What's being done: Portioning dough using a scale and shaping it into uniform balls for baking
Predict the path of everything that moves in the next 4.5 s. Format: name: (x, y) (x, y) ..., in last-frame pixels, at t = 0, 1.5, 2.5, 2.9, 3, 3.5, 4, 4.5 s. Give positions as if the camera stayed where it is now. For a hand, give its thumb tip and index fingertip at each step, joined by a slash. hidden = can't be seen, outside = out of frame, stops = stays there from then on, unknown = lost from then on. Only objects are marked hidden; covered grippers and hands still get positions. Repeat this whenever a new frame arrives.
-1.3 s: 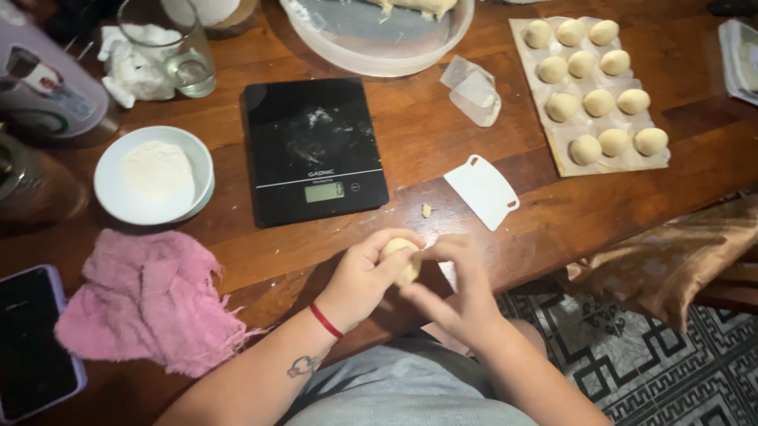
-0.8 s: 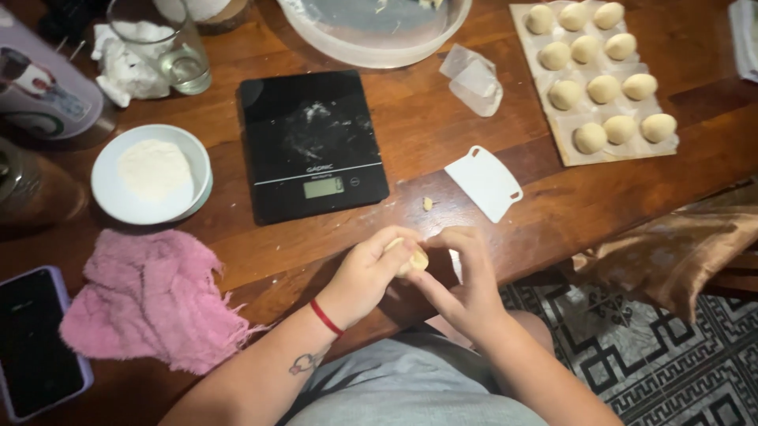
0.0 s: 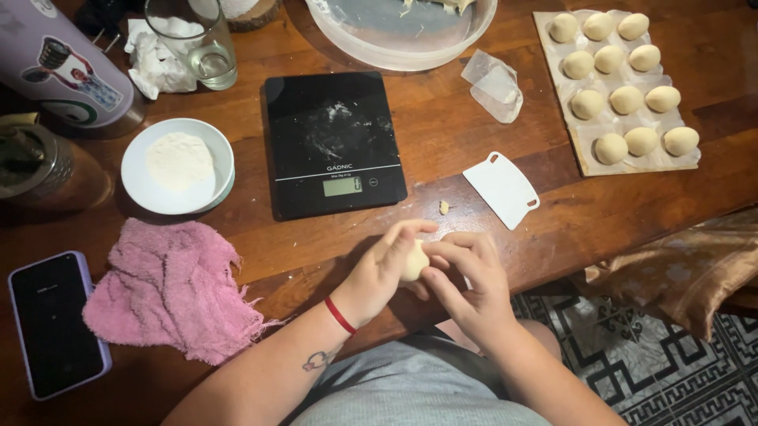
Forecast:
pale dough ball: (412, 260) (430, 277) (431, 275) (413, 267) (430, 267) (416, 268) (425, 284) (439, 268)
left hand: (412, 229)/(436, 229) (330, 245)/(371, 173) (384, 236)/(405, 201) (387, 229)/(405, 200) (385, 227)/(405, 200) (387, 224)/(405, 201) stops
right hand: (427, 271)/(428, 246) (428, 299)/(420, 270) (420, 293)/(409, 264) (379, 289)/(380, 243) (412, 287)/(410, 247) (388, 291)/(391, 240) (429, 305)/(424, 259) (435, 286)/(426, 254)

